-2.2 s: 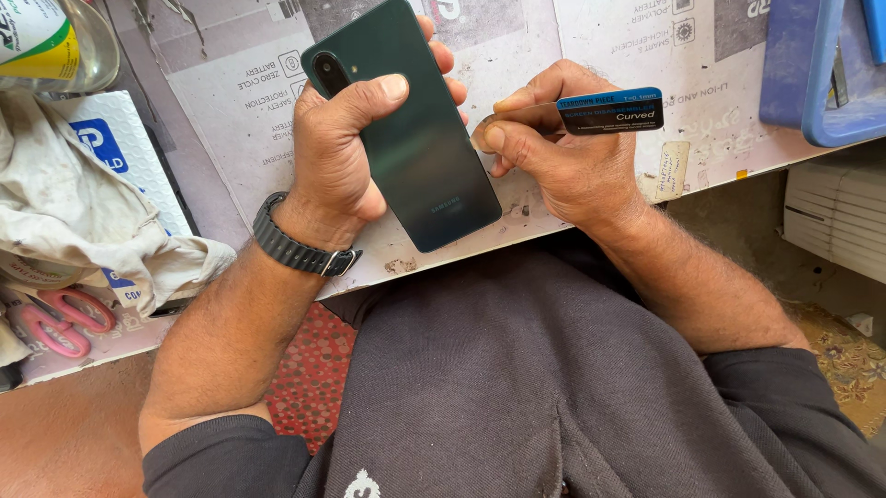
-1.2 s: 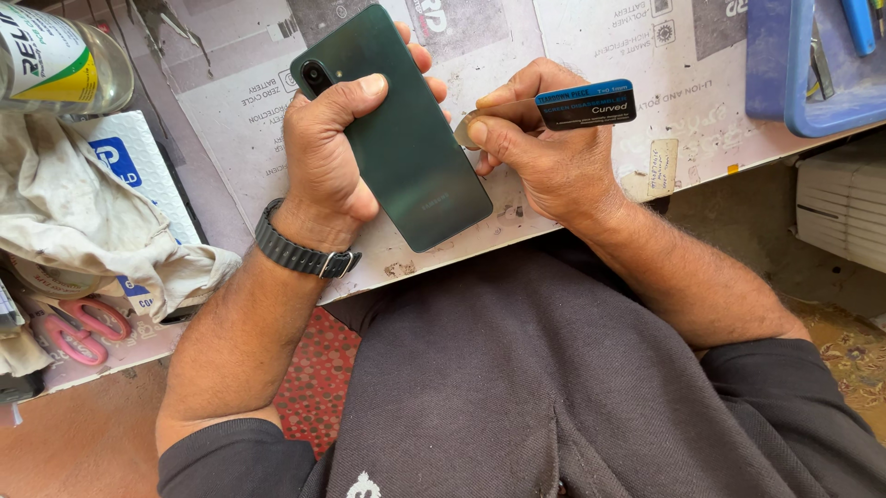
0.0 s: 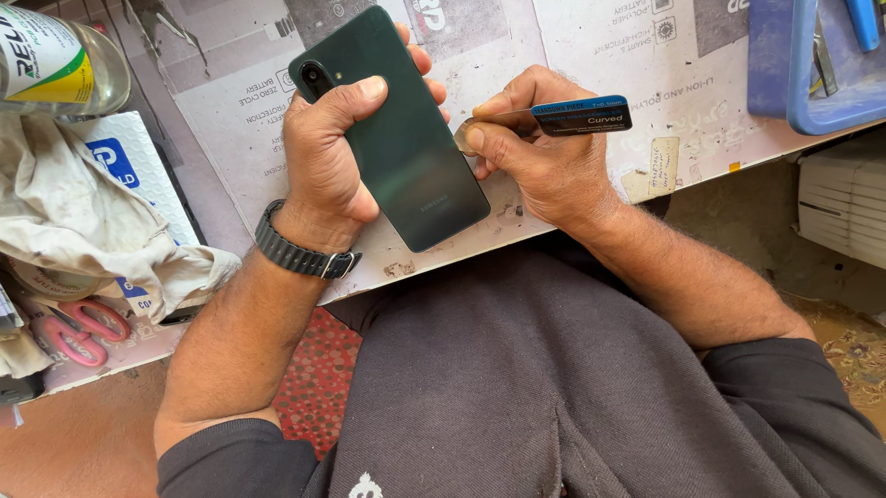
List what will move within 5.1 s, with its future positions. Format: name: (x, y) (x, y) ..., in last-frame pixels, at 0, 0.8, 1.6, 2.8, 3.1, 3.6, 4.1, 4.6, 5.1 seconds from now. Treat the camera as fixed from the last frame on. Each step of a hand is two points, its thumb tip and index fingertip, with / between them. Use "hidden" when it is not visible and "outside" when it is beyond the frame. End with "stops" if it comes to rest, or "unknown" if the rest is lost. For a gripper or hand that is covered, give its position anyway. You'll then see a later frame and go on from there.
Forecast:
metal pry tool with blue and black label: (543, 120) (541, 113) (532, 114) (531, 126) (533, 132) (525, 134) (522, 128) (517, 120) (512, 111)
left hand: (376, 89)/(396, 35) (383, 94)/(409, 36) (387, 98)/(413, 43) (376, 92)/(403, 38) (368, 86)/(391, 34) (370, 92)/(396, 33) (375, 98)/(406, 37) (382, 100)/(412, 45) (391, 105)/(419, 53)
right hand: (475, 131)/(494, 123) (486, 133)/(484, 155) (481, 132)/(472, 151) (481, 136)/(465, 155) (480, 136)/(474, 159) (470, 137)/(468, 167) (466, 139)/(463, 166) (462, 143)/(469, 168) (459, 144)/(469, 163)

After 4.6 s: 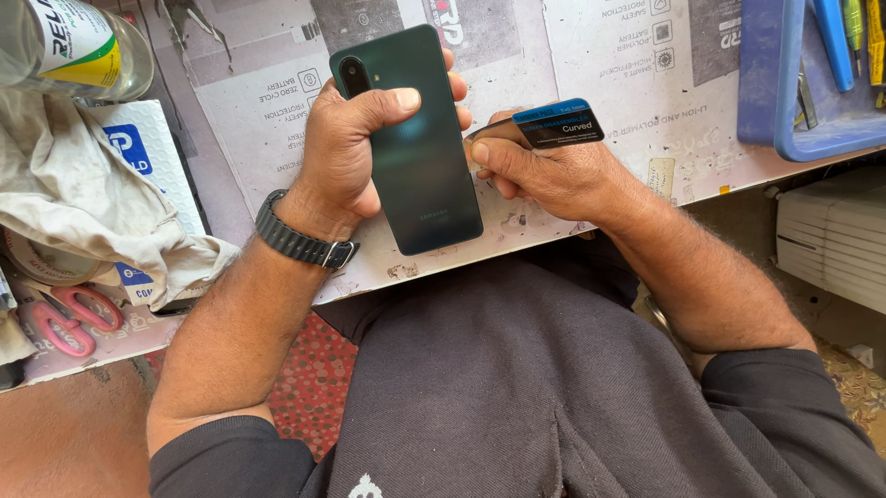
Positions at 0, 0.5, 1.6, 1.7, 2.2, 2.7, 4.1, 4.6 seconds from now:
dark green smartphone: (408, 141) (409, 144) (418, 149) (417, 150) (419, 160) (409, 148) (400, 136) (398, 133)
metal pry tool with blue and black label: (529, 130) (525, 121) (523, 106) (524, 109) (514, 121) (523, 123) (520, 134) (518, 136)
left hand: (408, 101)/(437, 54) (416, 106)/(443, 61) (417, 102)/(444, 33) (415, 93)/(434, 18) (423, 95)/(443, 41) (403, 85)/(426, 47) (382, 77)/(417, 50) (377, 72)/(416, 46)
right hand: (476, 148)/(480, 173) (474, 149)/(480, 169) (488, 135)/(493, 146) (488, 135)/(498, 150) (482, 146)/(489, 156) (489, 146)/(486, 153) (474, 145)/(475, 167) (472, 150)/(476, 172)

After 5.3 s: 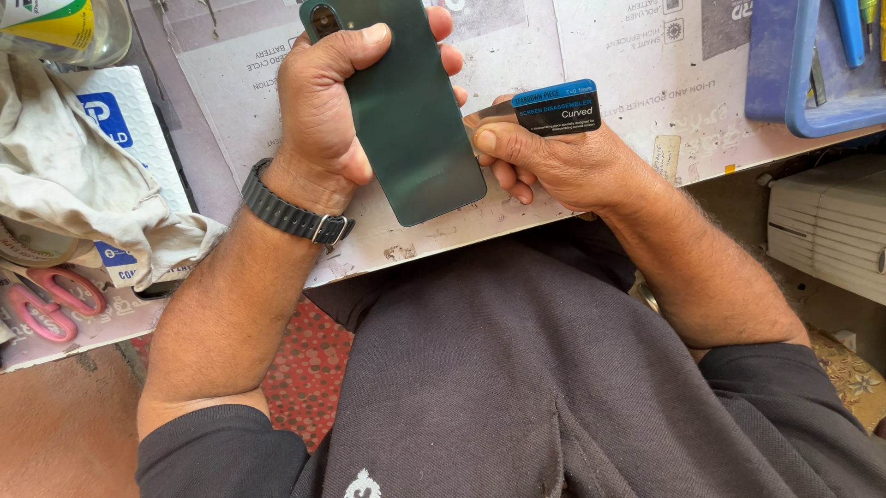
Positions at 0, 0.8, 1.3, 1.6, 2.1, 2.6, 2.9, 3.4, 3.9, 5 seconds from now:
dark green smartphone: (397, 102) (396, 102) (395, 101) (392, 99) (418, 117) (414, 109) (432, 83) (437, 69) (429, 78) (437, 89)
metal pry tool with blue and black label: (526, 113) (530, 125) (535, 137) (537, 142) (538, 124) (538, 119) (561, 103) (568, 86) (558, 79) (557, 85)
left hand: (376, 34)/(422, 9) (375, 33)/(420, 7) (374, 32)/(415, 5) (370, 30)/(410, 3) (404, 53)/(440, 20) (392, 62)/(452, 21) (411, 107)/(460, 54) (445, 107)/(488, 62) (450, 114)/(490, 77) (463, 124)/(490, 96)
right hand: (479, 132)/(481, 154) (486, 141)/(487, 164) (490, 150)/(488, 171) (495, 155)/(491, 173) (491, 136)/(489, 160) (495, 124)/(488, 150) (515, 103)/(502, 130) (524, 83)/(510, 118) (521, 77)/(489, 88) (520, 77)/(489, 101)

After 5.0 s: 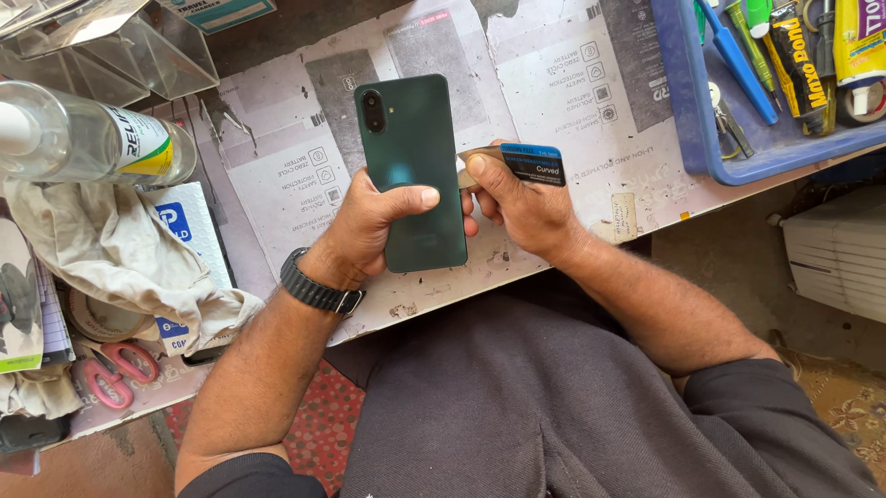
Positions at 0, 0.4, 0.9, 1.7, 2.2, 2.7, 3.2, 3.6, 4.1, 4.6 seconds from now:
dark green smartphone: (414, 173) (422, 182) (420, 179) (423, 178) (425, 181) (426, 185) stops
metal pry tool with blue and black label: (508, 160) (521, 169) (517, 168) (517, 162) (520, 165) (525, 164) (526, 160) (527, 160) (531, 155) (530, 150)
left hand: (434, 195)/(456, 174) (431, 196)/(464, 184) (413, 167)/(460, 180) (422, 170)/(466, 181) (423, 175)/(466, 184) (425, 181)/(465, 192) (427, 177)/(473, 182) (427, 179)/(470, 186) (427, 184)/(467, 199) (428, 179)/(472, 191)
right hand: (477, 158)/(460, 176) (478, 188)/(477, 210) (476, 174)/(481, 208) (477, 163)/(479, 201) (470, 153)/(471, 196) (486, 163)/(486, 203) (487, 157)/(467, 177) (487, 157)/(467, 177) (492, 156)/(493, 192) (486, 149)/(481, 184)

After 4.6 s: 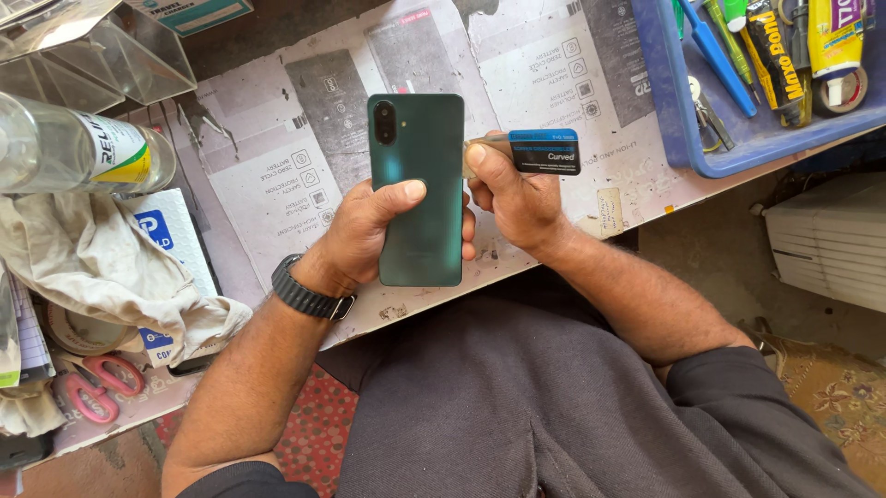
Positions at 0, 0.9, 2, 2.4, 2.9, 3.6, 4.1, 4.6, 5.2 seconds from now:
dark green smartphone: (418, 190) (421, 196) (420, 190) (412, 183) (393, 173) (398, 170) (399, 170) (406, 176) (405, 175)
metal pry tool with blue and black label: (516, 149) (525, 137) (525, 151) (516, 156) (562, 135) (523, 155) (518, 159) (512, 145) (508, 134)
left hand: (414, 181)/(459, 191) (414, 188)/(462, 198) (404, 185)/(460, 174) (376, 149)/(455, 162) (355, 139)/(432, 150) (358, 136)/(434, 146) (361, 138)/(433, 142) (369, 138)/(444, 143) (378, 142)/(446, 150)
right hand: (472, 149)/(468, 184) (480, 142)/(484, 176) (481, 160)/(486, 194) (475, 153)/(460, 175) (522, 121)/(501, 142) (487, 150)/(480, 183) (480, 155)/(473, 184) (474, 137)/(454, 146) (469, 126)/(450, 144)

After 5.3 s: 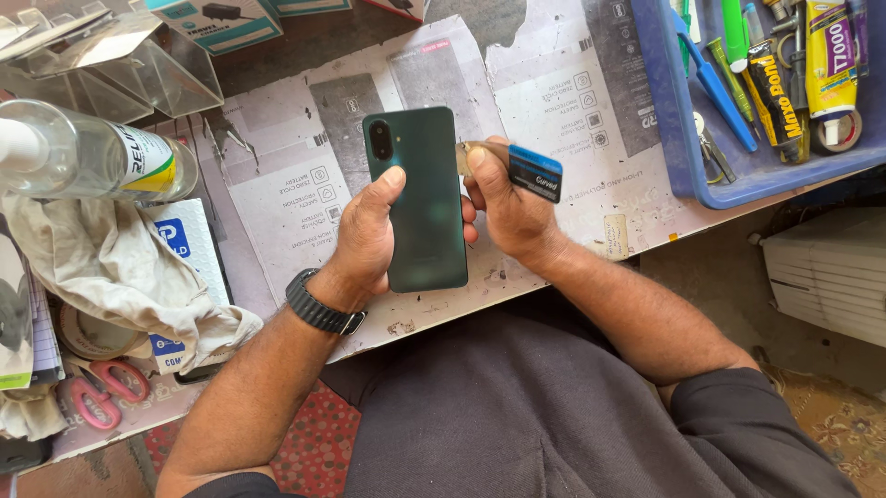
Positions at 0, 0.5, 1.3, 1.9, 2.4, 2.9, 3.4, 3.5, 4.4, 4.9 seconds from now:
dark green smartphone: (418, 199) (417, 201) (422, 206) (426, 215) (430, 221) (435, 229) (436, 230) (434, 229) (441, 235) (444, 238)
metal pry tool with blue and black label: (511, 163) (509, 150) (515, 134) (527, 139) (536, 135) (543, 140) (538, 139) (535, 139) (531, 141) (523, 141)
left hand: (392, 167)/(457, 178) (395, 167)/(453, 178) (403, 174)/(459, 187) (411, 183)/(463, 204) (419, 189)/(464, 209) (428, 199)/(470, 218) (429, 202)/(471, 219) (429, 202)/(470, 218) (436, 211)/(475, 233) (441, 216)/(477, 242)
right hand: (476, 155)/(455, 170) (476, 143)/(463, 169) (477, 131)/(462, 158) (489, 143)/(481, 174) (498, 149)/(491, 172) (505, 169)/(510, 182) (506, 172)/(513, 182) (505, 172)/(515, 183) (500, 177)/(507, 189) (493, 179)/(510, 190)

